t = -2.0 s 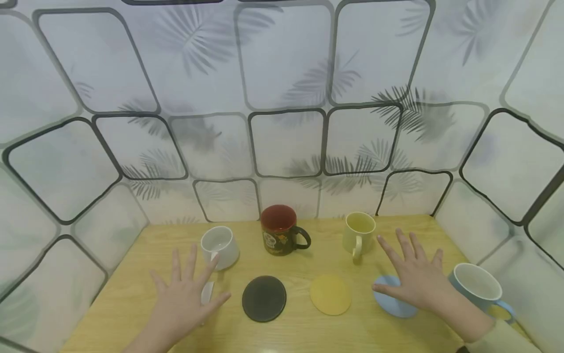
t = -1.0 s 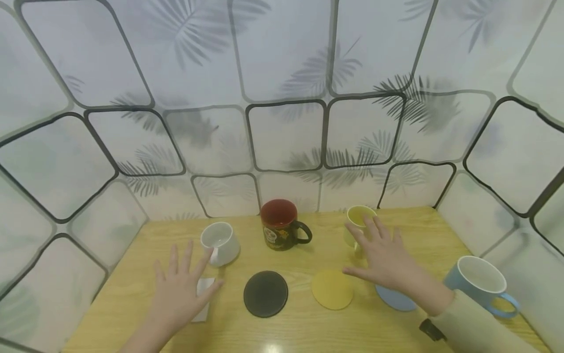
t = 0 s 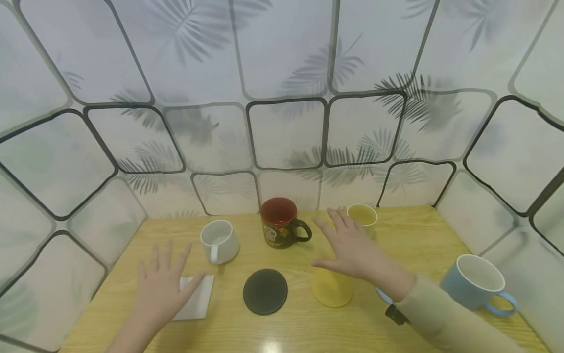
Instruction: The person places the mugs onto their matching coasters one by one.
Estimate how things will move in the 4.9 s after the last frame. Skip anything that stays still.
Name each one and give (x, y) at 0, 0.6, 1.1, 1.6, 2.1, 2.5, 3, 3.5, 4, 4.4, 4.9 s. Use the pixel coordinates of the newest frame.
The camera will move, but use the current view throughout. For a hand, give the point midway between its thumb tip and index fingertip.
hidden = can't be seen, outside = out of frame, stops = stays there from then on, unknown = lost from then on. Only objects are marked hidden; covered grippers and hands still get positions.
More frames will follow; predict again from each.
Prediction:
left hand: (199, 258) (185, 264) (176, 270) (169, 274) (165, 276) (162, 282) (165, 289) (169, 293) (173, 296) stops
right hand: (312, 238) (290, 245) (277, 250) (267, 252) (260, 258) (253, 259) (249, 259) (247, 258) (236, 260) (231, 261) (222, 263)

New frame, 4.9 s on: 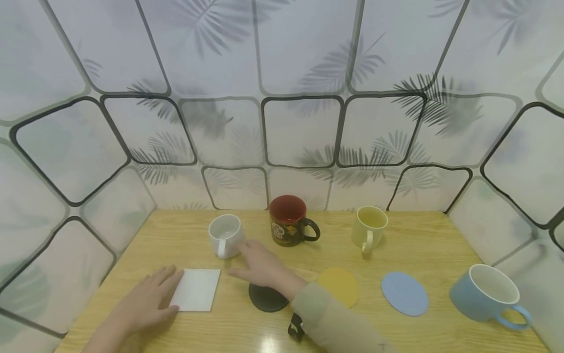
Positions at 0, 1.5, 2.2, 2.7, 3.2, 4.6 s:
white mug: (227, 235) (227, 235) (228, 234) (228, 235) (225, 236) (210, 251)
right hand: (230, 259) (219, 264) (218, 257) (222, 256) (219, 258) (198, 279)

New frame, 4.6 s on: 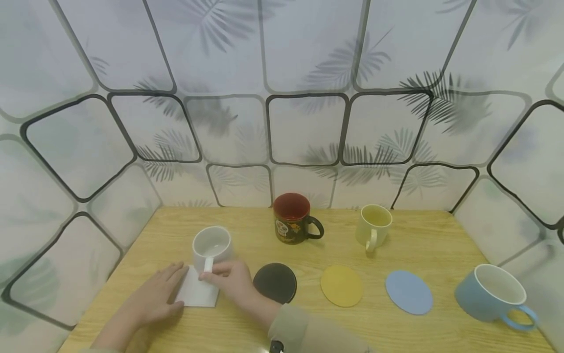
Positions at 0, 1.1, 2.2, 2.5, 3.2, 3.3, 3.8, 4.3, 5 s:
white mug: (214, 248) (206, 266) (198, 270) stops
left hand: (187, 285) (187, 285) (189, 286) (187, 285) (187, 286) (187, 286) (187, 289) (188, 288) (175, 276)
right hand: (202, 275) (194, 292) (184, 300) (180, 300) (175, 299) (175, 299) (179, 298) (183, 296) (198, 283)

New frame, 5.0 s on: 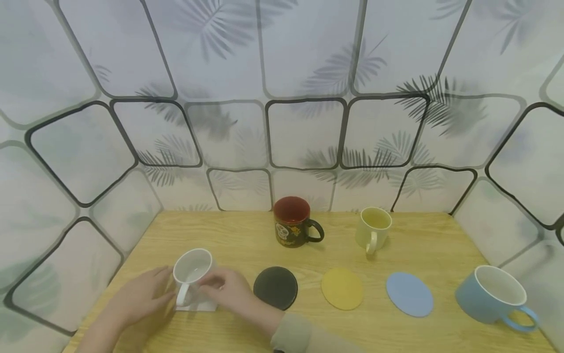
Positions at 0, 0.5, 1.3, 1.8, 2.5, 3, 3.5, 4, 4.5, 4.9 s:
left hand: (176, 280) (172, 272) (188, 264) (201, 263) (218, 266) (230, 268) (240, 272) (247, 276) (253, 280) (254, 281)
right hand: (199, 287) (209, 274) (231, 249) (248, 236) (272, 222) (290, 214) (306, 210) (319, 211) (325, 214) (324, 218)

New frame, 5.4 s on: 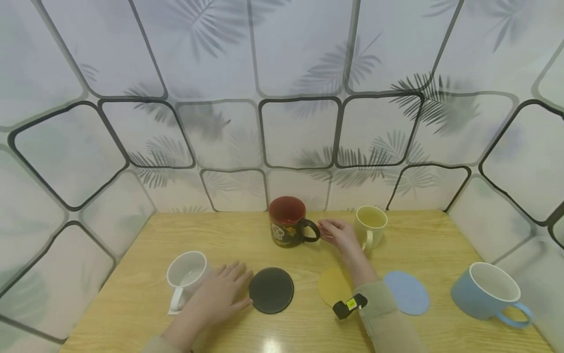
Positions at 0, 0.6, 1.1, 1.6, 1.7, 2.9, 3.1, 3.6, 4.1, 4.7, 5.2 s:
black patterned mug with red interior: (288, 222) (288, 222) (288, 222) (287, 222) (287, 221) (283, 227) (283, 228) (285, 231) (289, 230) (291, 233) (288, 241)
right hand: (319, 222) (315, 224) (310, 225) (307, 227) (306, 229) (291, 246) (291, 247) (291, 247) (292, 248) (290, 253) (287, 264)

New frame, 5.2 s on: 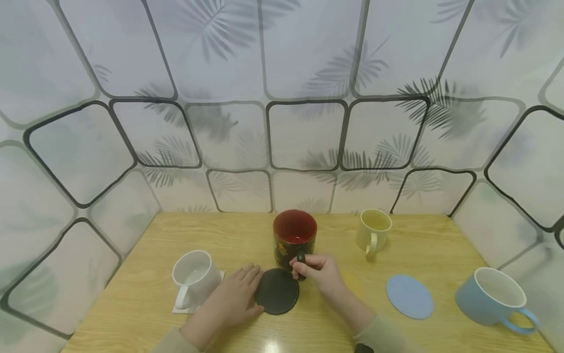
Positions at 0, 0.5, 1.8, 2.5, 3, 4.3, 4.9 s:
black patterned mug with red interior: (294, 240) (291, 249) (281, 269) (277, 271) (276, 273) stops
right hand: (291, 264) (287, 276) (274, 300) (268, 301) (267, 305) (270, 313) (278, 315)

